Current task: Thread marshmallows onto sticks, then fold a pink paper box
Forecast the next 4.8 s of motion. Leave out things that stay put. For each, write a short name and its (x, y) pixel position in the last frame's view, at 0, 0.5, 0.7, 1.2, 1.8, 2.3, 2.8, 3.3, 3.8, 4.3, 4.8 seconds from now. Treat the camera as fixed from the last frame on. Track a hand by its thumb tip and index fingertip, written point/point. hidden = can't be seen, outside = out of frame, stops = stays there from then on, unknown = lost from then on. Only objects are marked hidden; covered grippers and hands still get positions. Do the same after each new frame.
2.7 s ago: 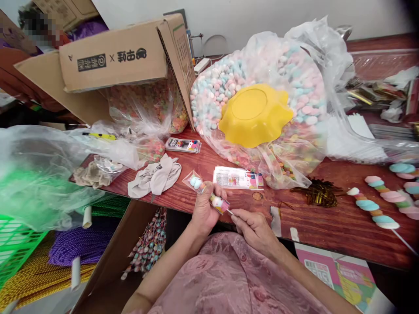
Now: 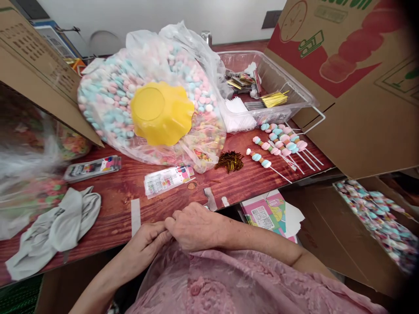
marshmallow skewer in clear printed wrapper: (182, 221) (176, 232) (184, 223) (178, 218) (179, 198) (162, 185) (139, 191) (122, 196) (129, 197) (137, 194) (175, 187)
gold twist tie: hidden hidden hidden hidden hidden hidden hidden hidden hidden (211, 180) (191, 196)
left hand: (174, 237)/(172, 249) (173, 238)/(163, 256) (171, 241)/(177, 238) (171, 227)/(167, 240) (163, 214)/(165, 223) (162, 206)/(165, 209) (141, 212)/(148, 214) (124, 217)/(135, 219) (135, 218)/(144, 219) (142, 216)/(151, 219) (176, 206)/(185, 211)
right hand: (175, 232)/(173, 227) (178, 230)/(180, 232) (179, 229)/(185, 226) (179, 219)/(169, 218) (210, 183)/(206, 178) (263, 162)/(261, 164) (210, 184)/(208, 182) (220, 168)/(219, 168) (213, 181)/(213, 181) (214, 177)/(210, 178) (196, 196)/(188, 199)

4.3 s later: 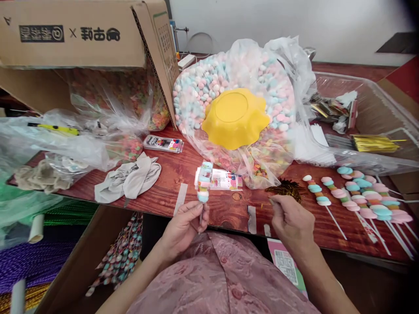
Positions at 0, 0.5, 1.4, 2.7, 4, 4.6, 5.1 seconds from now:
marshmallow skewer in clear printed wrapper: (204, 183) (238, 193) (250, 227) (233, 188) (232, 190) (234, 191) (258, 246)
gold twist tie: (268, 201) (245, 208) hidden (218, 204) (218, 204) (220, 209) (228, 229)
left hand: (206, 206)/(208, 211) (237, 213)/(239, 221) (235, 234)/(245, 231) unknown
right hand: (275, 201)/(268, 199) (251, 211)/(242, 210) (256, 239)/(246, 233) (224, 212)/(210, 204) (225, 213)/(214, 204) (223, 216)/(225, 219) (236, 230)/(231, 231)

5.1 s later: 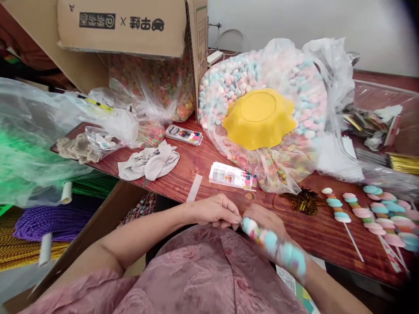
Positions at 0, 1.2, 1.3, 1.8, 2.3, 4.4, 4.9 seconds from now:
marshmallow skewer in clear printed wrapper: (270, 243) (243, 224) (234, 201) (242, 190) (131, 230) hidden hidden
gold twist tie: (240, 222) (247, 187) hidden hidden hidden hidden hidden
left hand: (245, 225)/(236, 230) (258, 186)/(265, 182) (255, 175)/(265, 161) (239, 195)/(243, 193) (143, 224)/(145, 221) (235, 180)/(234, 187) (236, 181)/(233, 185)
right hand: (248, 226)/(242, 225) (250, 191)/(253, 204) (245, 196)/(247, 207) (245, 196)/(247, 201) (221, 212)/(214, 207) outside outside

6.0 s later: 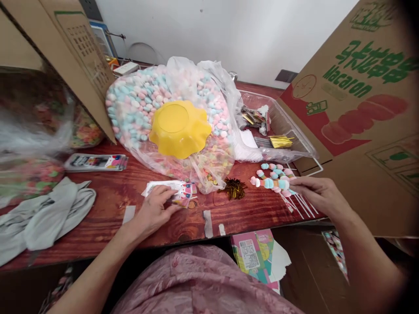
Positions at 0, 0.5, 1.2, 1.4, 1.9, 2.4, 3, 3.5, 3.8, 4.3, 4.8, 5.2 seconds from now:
pink, blue and white marshmallow skewer: (271, 183) (202, 208) (197, 215) (193, 216) (194, 219) (258, 215) (250, 227) (212, 227) (254, 218) (172, 206) (183, 212) (210, 213)
clear printed candy wrapper: (174, 199) (165, 199) (166, 198) (168, 199) (232, 209) (232, 219) (211, 217) (181, 220) (182, 218) (175, 216) (174, 217) (178, 214)
left hand: (180, 204)/(180, 196) (188, 207)/(187, 198) (186, 215)/(190, 200) (185, 213)/(185, 198) (185, 214)/(193, 202) (223, 223)/(231, 211) (202, 215)/(201, 221) (179, 221)/(175, 226) (181, 219)/(180, 221) (177, 220)/(181, 217) (177, 221)/(177, 221) (176, 219)/(174, 223)
right hand: (290, 187)/(289, 188) (223, 215)/(220, 214) (215, 223)/(212, 222) (213, 227)/(210, 226) (208, 230)/(206, 229) (259, 232)/(259, 232) (260, 243)/(259, 239) (230, 239)/(228, 237) (229, 237)/(229, 231) (187, 215)/(184, 221) (194, 220)/(193, 223) (230, 223)/(224, 218)

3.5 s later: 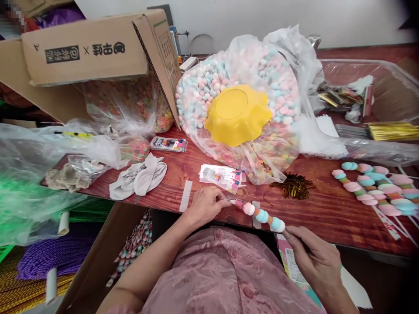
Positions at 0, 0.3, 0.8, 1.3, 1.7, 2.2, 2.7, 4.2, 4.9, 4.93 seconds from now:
pink, blue and white marshmallow skewer: (263, 216) (326, 222) (225, 186) (236, 193) (262, 202) (269, 197) (263, 202) (260, 213) (248, 208) (247, 208)
left hand: (229, 202)/(224, 205) (231, 200)/(229, 202) (227, 200)/(230, 198) (227, 201)/(227, 202) (226, 199)/(224, 202) (227, 201)/(230, 199) (227, 200)/(230, 200) (229, 205)/(235, 207) (231, 206)/(237, 197) (229, 205)/(235, 198)
right hand: (285, 235)/(283, 233) (284, 232)/(284, 227) (238, 198)/(233, 203) (246, 204)/(243, 207) (287, 219)/(278, 212) (281, 219)/(276, 214) (285, 220)/(279, 216) (298, 224)/(283, 219) (279, 216)/(270, 215) (278, 215)/(269, 213)

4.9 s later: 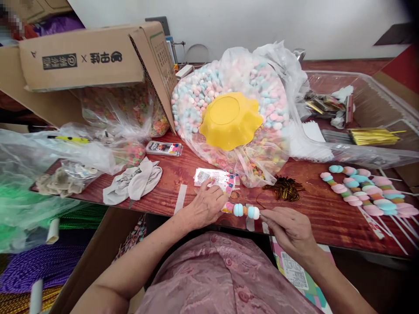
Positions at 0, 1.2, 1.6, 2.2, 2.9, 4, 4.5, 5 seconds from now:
pink, blue and white marshmallow skewer: (240, 210) (224, 202) (229, 198) (224, 203) (224, 208) (214, 188) (207, 191) (206, 190)
clear printed candy wrapper: (217, 201) (205, 197) (207, 196) (206, 203) (206, 208) (179, 168) stops
left hand: (223, 208)/(228, 201) (214, 201)/(217, 199) (220, 216)/(219, 193) (218, 210)/(218, 204) (217, 219)/(215, 213) (186, 158)/(186, 177) (174, 159)/(187, 177) (188, 157)/(195, 176)
right hand: (269, 217)/(261, 215) (256, 204)/(251, 213) (256, 202)/(249, 200) (249, 204)/(242, 205) (250, 208)/(245, 212) (231, 202)/(227, 202) (222, 202)/(223, 212) (227, 206)/(218, 201)

